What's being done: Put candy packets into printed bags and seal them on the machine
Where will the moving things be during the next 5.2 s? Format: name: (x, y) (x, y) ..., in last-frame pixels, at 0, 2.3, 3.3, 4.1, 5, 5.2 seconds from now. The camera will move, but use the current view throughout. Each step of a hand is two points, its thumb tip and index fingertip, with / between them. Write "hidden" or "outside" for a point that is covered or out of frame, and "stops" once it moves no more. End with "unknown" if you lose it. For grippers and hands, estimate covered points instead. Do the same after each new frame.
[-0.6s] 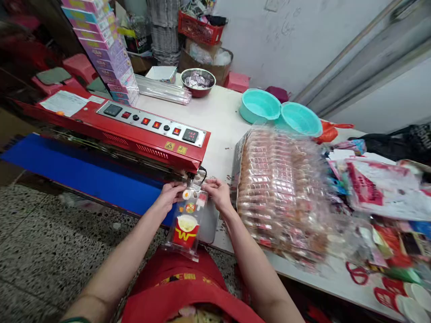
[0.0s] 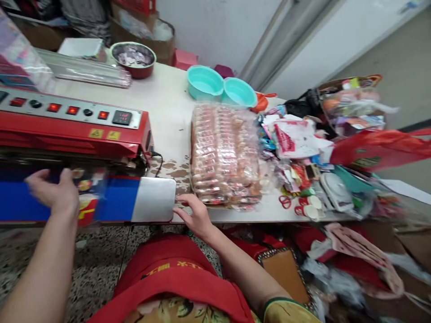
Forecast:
fries-print candy packet: hidden (149, 211) (148, 209) (160, 198) (158, 200) (157, 200)
empty clear plastic bag: hidden hidden hidden (112, 219) (98, 228) (96, 231)
left hand: (82, 171)/(66, 168) (151, 202)/(148, 189) (146, 204)/(148, 196) (90, 212)/(81, 209) (157, 213)/(155, 193) (157, 214)/(159, 193)
right hand: (177, 208)/(179, 200) (189, 175)/(185, 168) (173, 198)/(178, 198) (182, 187)/(189, 190) (171, 189)/(172, 184) (166, 191)/(168, 192)

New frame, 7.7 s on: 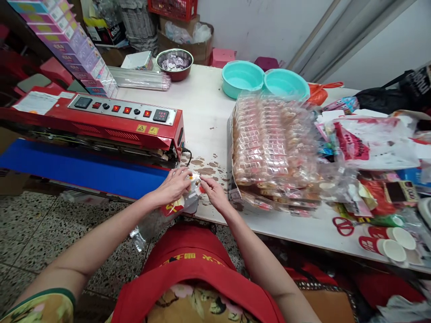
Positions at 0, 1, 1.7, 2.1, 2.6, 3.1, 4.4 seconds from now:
fries-print candy packet: (181, 196) (169, 194) (125, 175) (125, 175) (125, 175) (125, 175) hidden
fries-print candy packet: hidden hidden hidden (347, 168) (183, 187) (147, 184) (25, 162)
left hand: (188, 189)/(189, 190) (172, 162)/(171, 166) unknown
right hand: (200, 181)/(196, 177) (184, 167)/(188, 164) (246, 184)/(246, 176) (269, 174)/(271, 176) (202, 157)/(206, 157) (173, 156)/(181, 155) (225, 143)/(226, 144)

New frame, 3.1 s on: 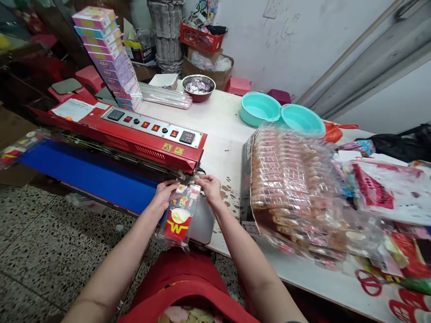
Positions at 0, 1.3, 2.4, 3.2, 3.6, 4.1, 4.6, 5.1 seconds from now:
fries-print candy packet: (180, 215) (84, 190) hidden hidden hidden hidden hidden hidden
fries-print candy packet: hidden hidden (149, 198) (71, 176) (71, 176) hidden hidden hidden
fries-print candy packet: hidden hidden hidden (231, 193) (212, 203) (220, 158) (220, 164) (220, 170)
fries-print candy packet: hidden hidden hidden hidden hidden hidden (308, 236) (297, 218)
left hand: (183, 183)/(178, 181) (244, 184)/(234, 181) (164, 175)/(154, 171) (235, 205)/(232, 189) (208, 214)/(208, 198) (229, 172)/(222, 162) unknown
right hand: (194, 177)/(200, 177) (265, 183)/(263, 182) (273, 199)/(275, 193) (274, 172)/(273, 175) (257, 178)/(246, 183) (330, 252)/(333, 240) (313, 253)/(312, 255) (344, 196)/(339, 199)

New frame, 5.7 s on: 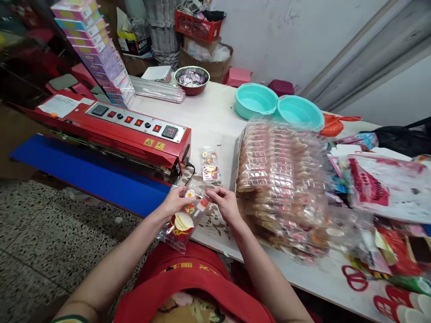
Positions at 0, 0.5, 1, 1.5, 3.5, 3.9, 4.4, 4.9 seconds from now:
fries-print candy packet: (187, 215) (179, 217) (167, 207) (127, 187) hidden hidden hidden hidden
fries-print candy packet: hidden hidden hidden hidden hidden (255, 175) (202, 205) (166, 211)
left hand: (198, 200)/(194, 193) (185, 182)/(183, 182) (168, 177)/(166, 177) (140, 166)/(128, 161) unknown
right hand: (207, 191)/(208, 195) (196, 190)/(199, 191) (179, 175)/(187, 173) (247, 188)/(251, 180) (196, 173)/(205, 164) (261, 174)/(267, 175) (224, 173)/(227, 171) (182, 177)/(189, 174)

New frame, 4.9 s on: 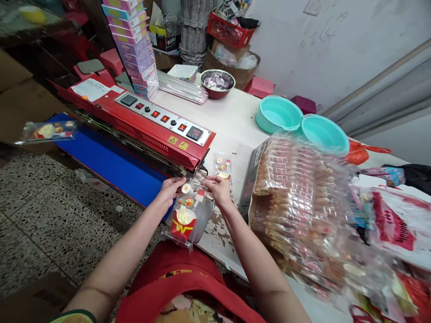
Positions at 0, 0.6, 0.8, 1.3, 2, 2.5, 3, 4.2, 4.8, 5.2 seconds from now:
fries-print candy packet: (187, 214) (137, 181) (124, 171) (124, 171) (124, 171) hidden hidden hidden hidden hidden
fries-print candy packet: hidden hidden (291, 191) (241, 227) (173, 203) (130, 174) (130, 174) hidden hidden hidden
fries-print candy packet: hidden hidden hidden hidden hidden (288, 182) (344, 237) (155, 183) (100, 162) (100, 162)
fries-print candy packet: hidden hidden hidden hidden hidden hidden hidden hidden (332, 196) (217, 224)
left hand: (189, 178)/(186, 180) (161, 168)/(150, 159) (190, 185)/(187, 180) (235, 178)/(230, 177) (178, 178)/(175, 177) (175, 177)/(169, 170) (248, 187)/(238, 163) (152, 162)/(139, 158) (239, 186)/(228, 162) (215, 179)/(209, 182)
right hand: (201, 180)/(206, 178) (285, 189)/(289, 186) (287, 186)/(291, 190) (252, 192)/(251, 191) (193, 173)/(199, 174) (288, 181)/(292, 181) (297, 188)/(292, 184) (259, 173)/(268, 166) (310, 179)/(307, 180) (227, 192)/(229, 190)

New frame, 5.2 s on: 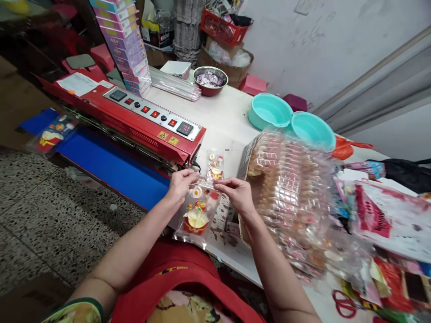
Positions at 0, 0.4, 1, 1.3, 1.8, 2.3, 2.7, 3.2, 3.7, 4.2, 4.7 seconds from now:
fries-print candy packet: (198, 213) (172, 203) (127, 175) (104, 157) (104, 157) (104, 157) hidden hidden hidden hidden hidden
fries-print candy packet: hidden hidden hidden (279, 151) (208, 199) (162, 195) (135, 173) (100, 148) (100, 148) (100, 148) hidden
fries-print candy packet: hidden hidden hidden hidden hidden hidden hidden (274, 154) (196, 211) (178, 213) (172, 216)
left hand: (203, 173)/(199, 176) (177, 175)/(174, 175) (147, 162)/(136, 155) (181, 179)/(178, 174) (210, 164)/(208, 166) (173, 174)/(168, 173) (146, 161)/(133, 154) (211, 175)/(206, 163) (197, 169)/(195, 174) (189, 196)/(179, 177) (183, 177)/(179, 178)
right hand: (215, 185)/(217, 184) (189, 173)/(195, 173) (272, 164)/(277, 161) (280, 159)/(285, 163) (225, 176)/(227, 174) (184, 172)/(190, 172) (262, 156)/(268, 149) (293, 149)/(292, 150) (210, 182)/(213, 180) (196, 184)/(200, 184) (192, 187)/(196, 185)

